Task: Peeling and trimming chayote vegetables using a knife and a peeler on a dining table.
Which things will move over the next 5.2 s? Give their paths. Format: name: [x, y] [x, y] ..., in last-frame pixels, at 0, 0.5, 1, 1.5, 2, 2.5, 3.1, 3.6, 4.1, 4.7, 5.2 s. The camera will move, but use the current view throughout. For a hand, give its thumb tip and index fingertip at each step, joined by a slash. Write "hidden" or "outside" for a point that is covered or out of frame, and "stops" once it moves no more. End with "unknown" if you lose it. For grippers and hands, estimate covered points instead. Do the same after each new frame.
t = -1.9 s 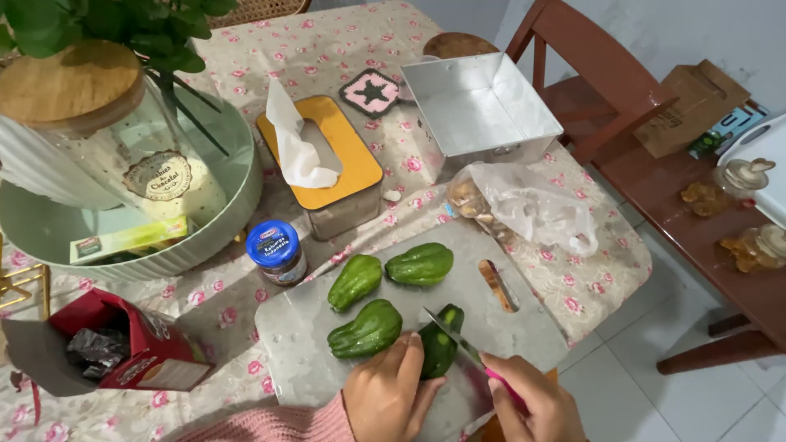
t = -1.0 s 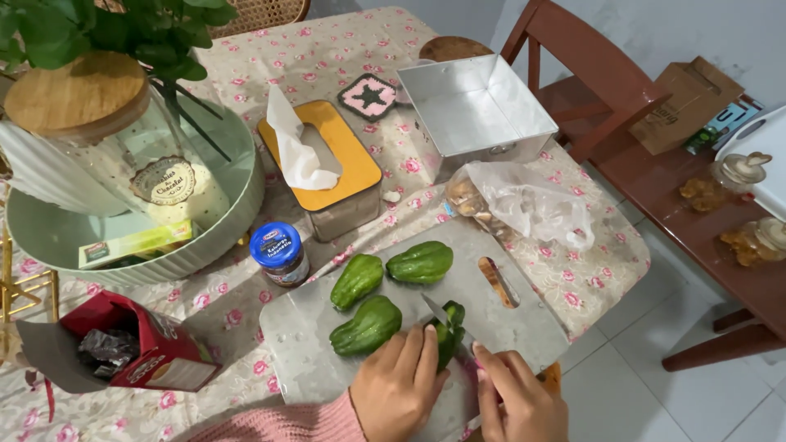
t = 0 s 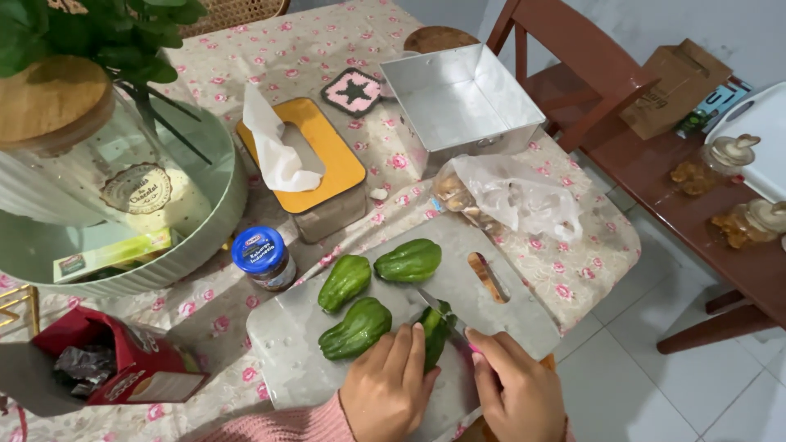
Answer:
pink-handled knife: [462, 333] [472, 335] [480, 333] [486, 331] [496, 326] [506, 326] [471, 350] [470, 342] [483, 325] [475, 349] [460, 375]
dark green chayote: [431, 338] [432, 343] [441, 348] [440, 347] [441, 348] [442, 346] [437, 346] [440, 348] [448, 349] [440, 355] [440, 346]
left hand: [433, 376]/[420, 325] [431, 383]/[423, 328] [435, 393]/[426, 337] [435, 390]/[424, 334] [437, 389]/[424, 335] [437, 386]/[423, 334] [438, 383]/[420, 331] [439, 384]/[424, 332] [435, 388]/[430, 338] [441, 392]/[427, 342] [439, 385]/[428, 350]
right hand: [481, 358]/[473, 333] [490, 357]/[482, 334] [497, 359]/[489, 334] [503, 353]/[500, 318] [512, 352]/[505, 297] [521, 350]/[506, 298] [508, 384]/[479, 344] [500, 379]/[473, 336] [511, 362]/[486, 320] [510, 388]/[485, 348] [494, 410]/[471, 372]

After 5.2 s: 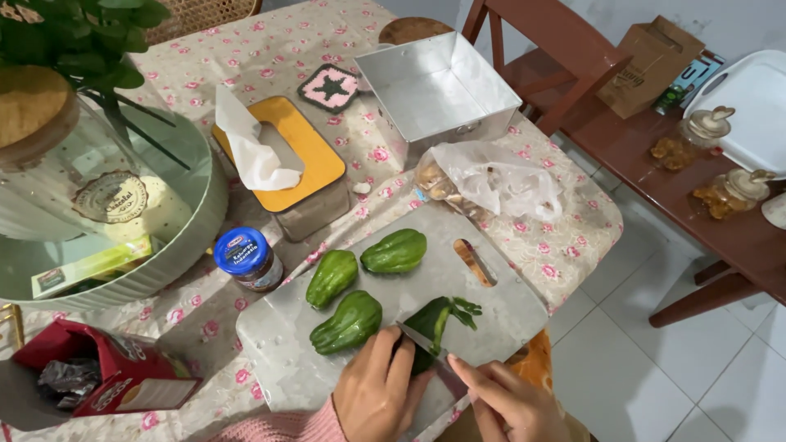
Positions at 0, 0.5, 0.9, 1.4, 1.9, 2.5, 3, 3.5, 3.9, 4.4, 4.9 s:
pink-handled knife: [447, 362] [449, 334] [450, 319] [453, 325] [467, 309] [457, 315] [462, 311] [481, 310] [483, 314] [460, 322] [458, 315]
right hand: [482, 394]/[458, 359] [482, 374]/[456, 334] [476, 355]/[452, 315] [485, 359]/[457, 317] [491, 341]/[467, 307] [482, 341]/[459, 308] [484, 331]/[461, 299] [502, 334]/[477, 280] [502, 341]/[477, 294] [493, 356]/[465, 318] [488, 348]/[459, 308]

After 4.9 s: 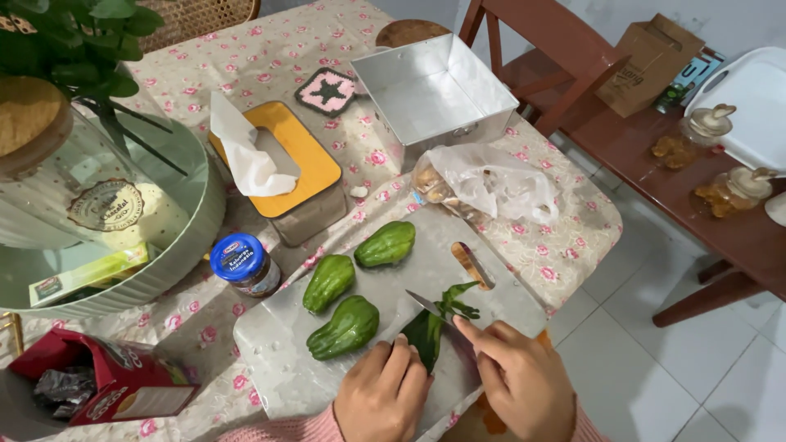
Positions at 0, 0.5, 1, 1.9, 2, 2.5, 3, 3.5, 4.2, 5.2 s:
pink-handled knife: [454, 322] [461, 322] [464, 318] [457, 338] [455, 336] [445, 357] [432, 342] [440, 347] stops
dark green chayote: [422, 338] [421, 340] [426, 338] [423, 341] [424, 341] [407, 346] [393, 329] [406, 326] stops
left hand: [419, 377]/[415, 357] [424, 383]/[410, 350] [426, 383]/[418, 352] [428, 375]/[402, 340] [433, 381]/[406, 341] [405, 380]/[381, 344] [401, 368]/[382, 343] [409, 365]/[386, 332] [408, 359]/[385, 329] [406, 358]/[386, 330]
right hand: [486, 355]/[456, 314] [490, 357]/[463, 316] [493, 354]/[470, 318] [484, 372]/[461, 333] [480, 369]/[457, 330] [476, 391]/[448, 356] [455, 371]/[431, 332] [469, 380]/[446, 348] stops

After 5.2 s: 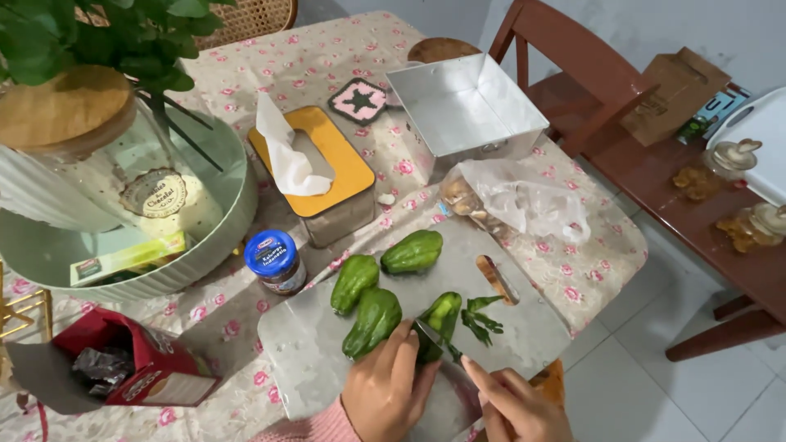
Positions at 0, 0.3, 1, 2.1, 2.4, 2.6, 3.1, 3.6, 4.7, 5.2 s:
pink-handled knife: [462, 360] [460, 357] [465, 358] [465, 371] [460, 372] [455, 376] [453, 363] [452, 361] [457, 359] [469, 347]
left hand: [432, 365]/[415, 335] [433, 366]/[416, 337] [433, 370]/[418, 339] [443, 376]/[422, 338] [439, 371]/[417, 331] [434, 370]/[415, 340] [434, 371]/[416, 339] [435, 372]/[408, 358] stops
right hand: [492, 397]/[472, 359] [488, 394]/[468, 355] [498, 393]/[477, 350] [498, 410]/[476, 371] [489, 416]/[469, 376] [482, 414]/[464, 378] [479, 409]/[460, 365] [482, 406]/[461, 362] [488, 400]/[467, 358] [492, 389]/[472, 342]

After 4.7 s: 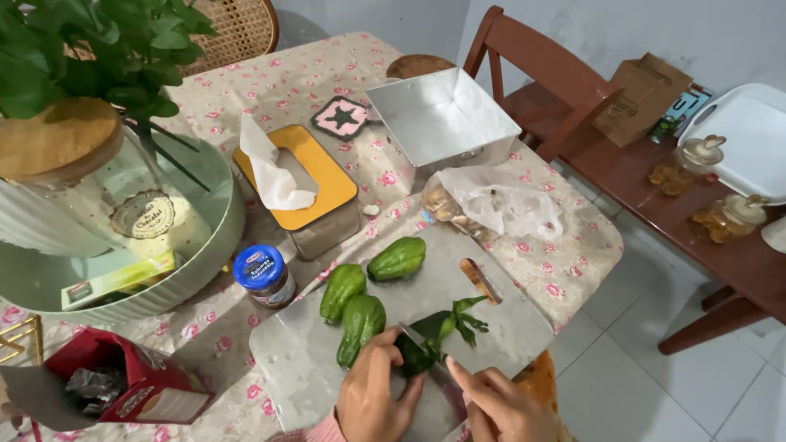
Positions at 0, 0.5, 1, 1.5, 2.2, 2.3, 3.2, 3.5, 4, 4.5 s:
pink-handled knife: [443, 361] [454, 348] [452, 351] [449, 360] [473, 319] [475, 319] [498, 309] stops
right hand: [476, 399]/[452, 358] [478, 387]/[456, 343] [488, 387]/[465, 345] [479, 399]/[457, 361] [492, 357]/[473, 315] [495, 359]/[477, 314] [532, 360]/[483, 294] [535, 359]/[478, 298] stops

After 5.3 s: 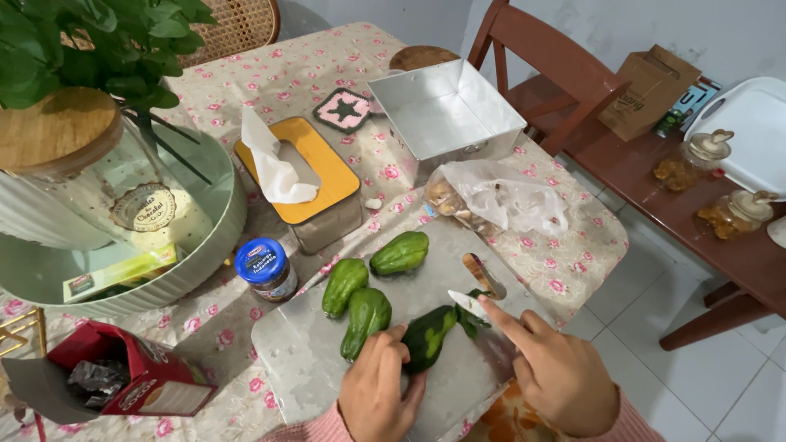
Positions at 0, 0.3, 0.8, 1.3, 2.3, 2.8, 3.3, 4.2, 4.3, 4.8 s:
pink-handled knife: [495, 317] [496, 319] [463, 339] [451, 345] [451, 346] [475, 310] [489, 312] [479, 338] [485, 333] [490, 335]
right hand: [527, 359]/[482, 292] [512, 349]/[493, 282] [489, 366]/[470, 341] [482, 381]/[457, 350] [479, 376]/[456, 347] [495, 342]/[476, 315] [509, 342]/[485, 292] [498, 360]/[490, 341] [501, 357]/[493, 339] [509, 357]/[501, 338]

